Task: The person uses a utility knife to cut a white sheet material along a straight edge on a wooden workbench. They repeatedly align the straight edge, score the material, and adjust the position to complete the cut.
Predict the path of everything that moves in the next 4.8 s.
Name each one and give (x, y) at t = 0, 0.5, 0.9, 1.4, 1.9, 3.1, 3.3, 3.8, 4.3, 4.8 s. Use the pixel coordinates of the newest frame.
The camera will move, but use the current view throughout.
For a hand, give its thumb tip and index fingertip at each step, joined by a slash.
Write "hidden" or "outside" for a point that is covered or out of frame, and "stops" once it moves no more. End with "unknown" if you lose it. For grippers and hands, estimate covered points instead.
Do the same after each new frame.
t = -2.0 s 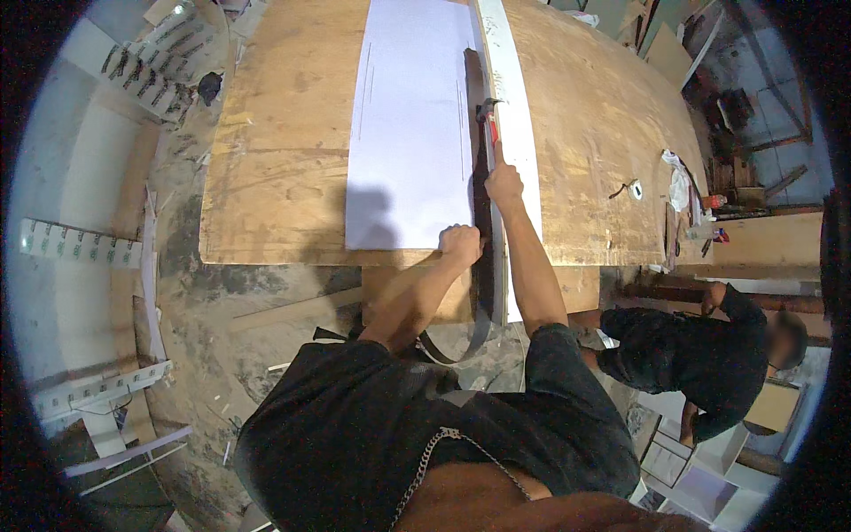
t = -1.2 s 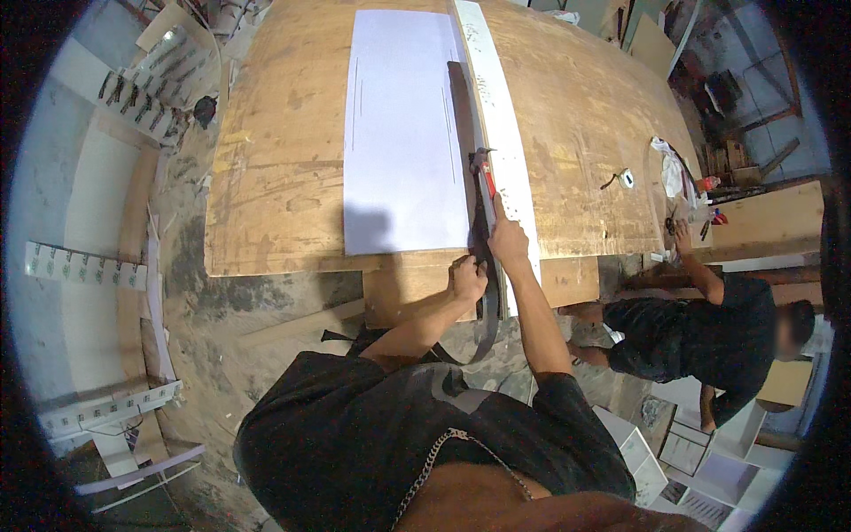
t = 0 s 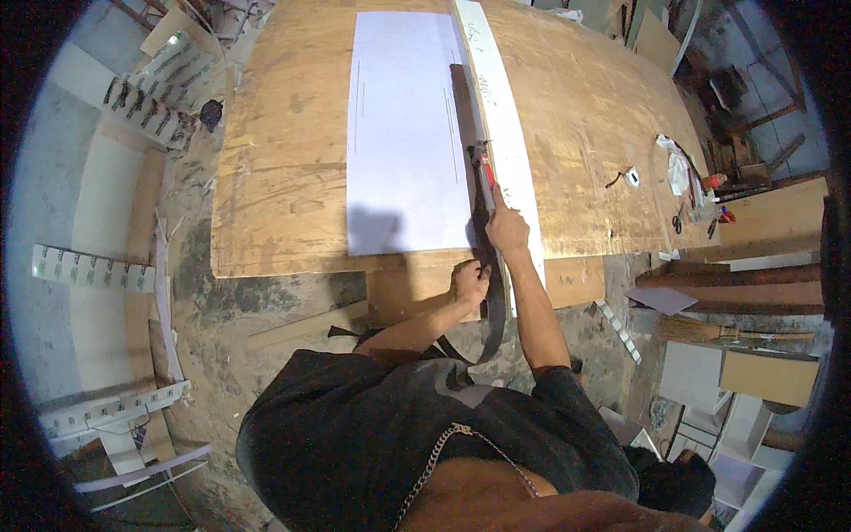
red-handled claw hammer: (489, 173) (484, 164) (484, 155) (483, 160) (485, 156) (485, 150) (481, 150) (481, 146) (485, 152) (490, 175)
left hand: (487, 265)/(481, 269) (489, 264)/(478, 274) (487, 267)/(480, 280) (485, 265)/(478, 281) (485, 254)/(481, 267) (487, 254)/(481, 264) (478, 253)/(476, 257) (483, 241)/(473, 207) (485, 247)/(477, 207) (480, 236)/(473, 201)
right hand: (496, 215)/(500, 184) (487, 207)/(493, 177) (487, 198)/(494, 165) (487, 203)/(492, 171) (487, 201)/(493, 168) (487, 196)/(494, 160) (485, 195)/(491, 160) (480, 190)/(489, 155) (484, 198)/(494, 162) (490, 220)/(500, 189)

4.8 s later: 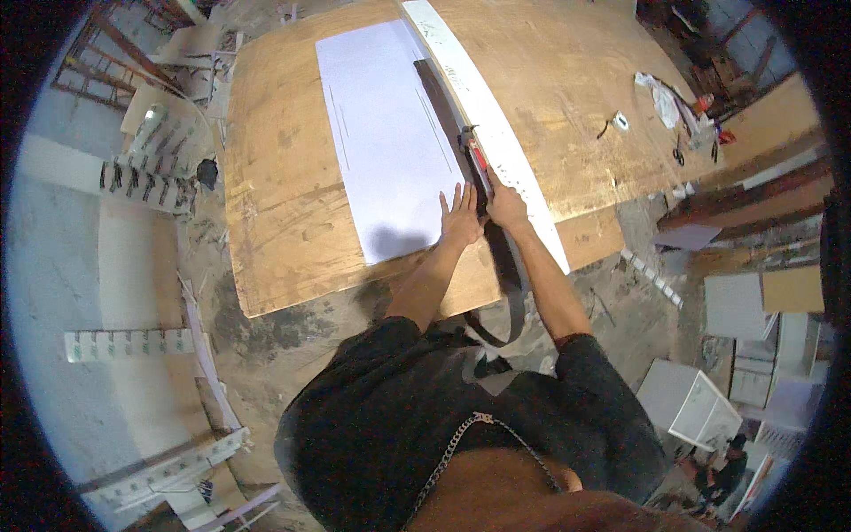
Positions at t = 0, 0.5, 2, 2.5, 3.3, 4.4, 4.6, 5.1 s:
red-handled claw hammer: (479, 157) (576, 170) stops
long dark brown laminate strip: (501, 255) (501, 255) (505, 255) (507, 258) (507, 253) (510, 243) (510, 242) (508, 236)
left hand: (487, 218)/(472, 186) (485, 221)/(470, 186) (481, 212)/(465, 179) (483, 218)/(468, 184) (481, 215)/(465, 182) (485, 208)/(468, 174) (484, 207)/(468, 173) (483, 202)/(461, 168)
right hand: (491, 199)/(493, 167) (570, 184)/(568, 186) (526, 313)/(530, 326) (527, 321)/(532, 332) (526, 319)/(532, 327) (521, 319)/(536, 296) (521, 322)/(535, 298) (525, 325)/(537, 293)

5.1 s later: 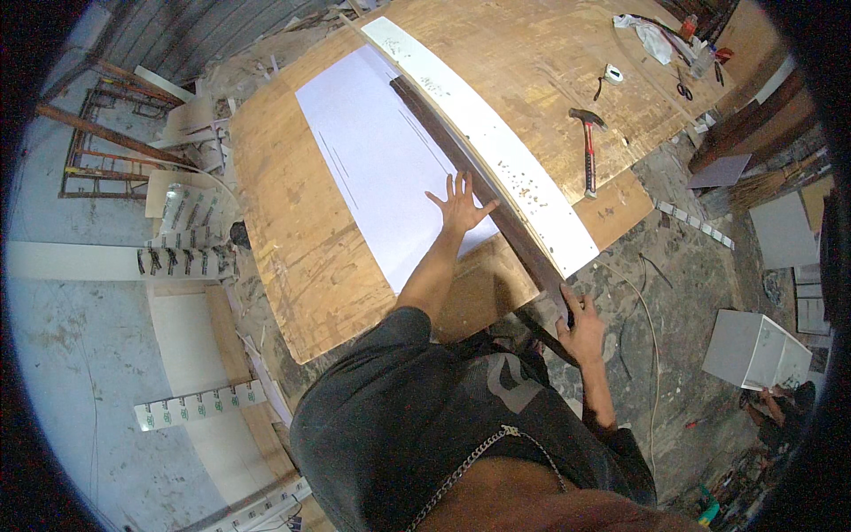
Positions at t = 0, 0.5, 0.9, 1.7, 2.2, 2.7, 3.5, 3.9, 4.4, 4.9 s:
long dark brown laminate strip: (519, 237) (510, 226) (500, 217) (490, 196) (492, 196) (490, 189) (501, 200) (493, 195) (490, 190) (486, 188)
left hand: (497, 203)/(467, 175) (494, 195)/(465, 171) (490, 191)/(464, 171) (489, 186)/(465, 169) (486, 186)/(469, 170) (481, 182)/(469, 168) (525, 241)/(525, 230) (481, 206)/(466, 185) (477, 182)/(464, 166) (478, 184)/(459, 162)
right hand: (562, 321)/(567, 286) (533, 281)/(534, 247) (516, 266)/(508, 229) (515, 224)/(500, 199) (511, 238)/(495, 207) (500, 213)/(485, 187) (500, 210)/(488, 185) (492, 203)/(485, 185) (500, 208)/(486, 184) (493, 212)/(483, 186)

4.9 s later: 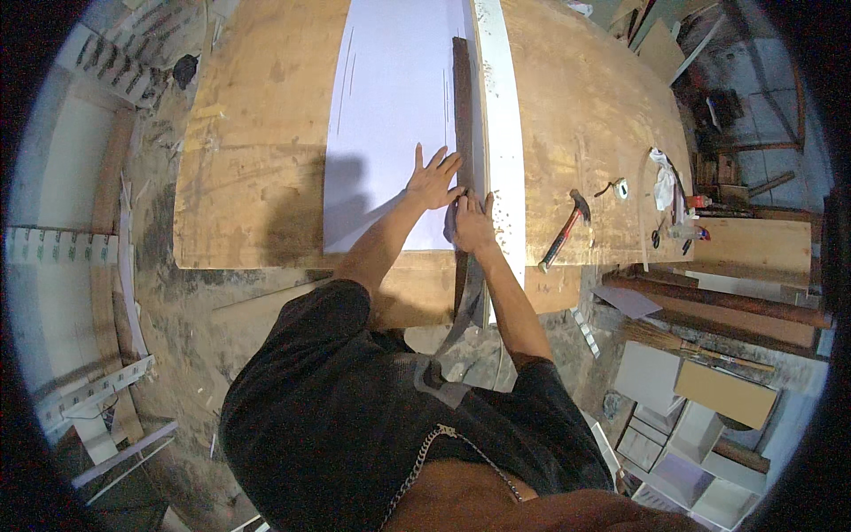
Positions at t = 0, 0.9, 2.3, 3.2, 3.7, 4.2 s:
long dark brown laminate strip: (465, 199) (466, 191) (467, 184) stops
left hand: (461, 191)/(458, 158) (454, 180)/(456, 154) (439, 213)/(437, 183) (439, 214)/(437, 182) unknown
right hand: (457, 224)/(465, 196) (459, 209)/(463, 178) (467, 197)/(467, 173) (465, 194)/(466, 172) (466, 192)/(468, 170) (463, 208)/(467, 174)

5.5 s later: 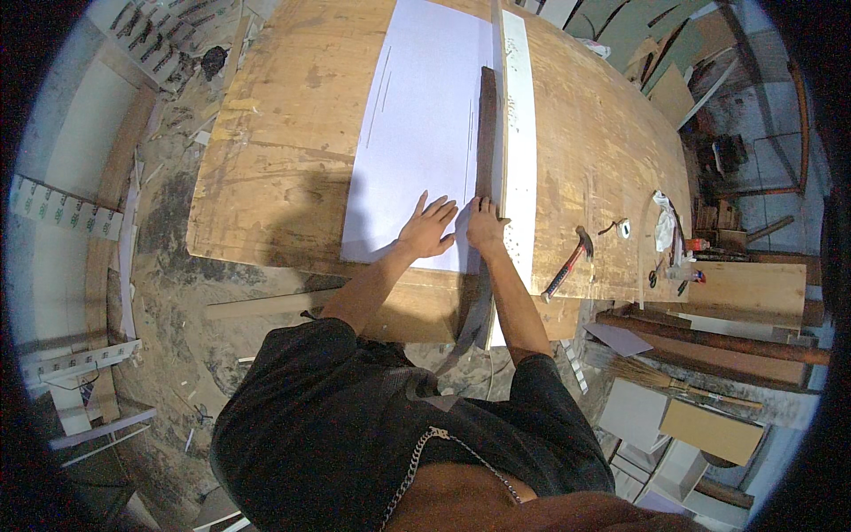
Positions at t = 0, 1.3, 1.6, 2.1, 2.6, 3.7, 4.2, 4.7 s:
long dark brown laminate strip: (484, 205) (481, 203) (483, 202) (481, 200) (481, 200) (481, 198) (479, 248) (460, 286)
right hand: (472, 225)/(480, 199) (476, 223)/(478, 195) (478, 221)/(480, 194) (475, 224)/(479, 194) (476, 224)/(479, 195) (475, 212)/(479, 190) (477, 219)/(480, 194) (468, 241)/(477, 220)

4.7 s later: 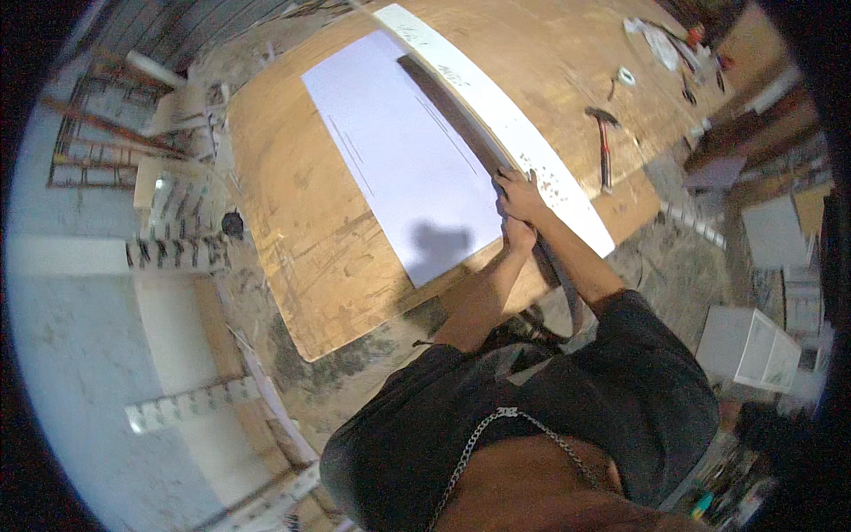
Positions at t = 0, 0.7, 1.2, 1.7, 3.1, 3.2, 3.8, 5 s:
long dark brown laminate strip: (529, 237) (539, 236) (533, 232) (538, 234) (516, 214) (516, 218) (610, 259) (682, 401)
left hand: (508, 198)/(515, 191) (528, 211)/(501, 189) (509, 204)/(482, 177) (509, 202)/(483, 174) (448, 121)/(459, 117) (436, 111)/(449, 105) (684, 202)/(676, 138) (654, 418)/(657, 409)
right hand: (503, 197)/(497, 175) (559, 297)/(573, 286) (562, 299)/(571, 279) (564, 301)/(574, 282) (551, 297)/(572, 270) (547, 301)/(569, 271) (589, 384)/(599, 375) (690, 427)/(696, 414)

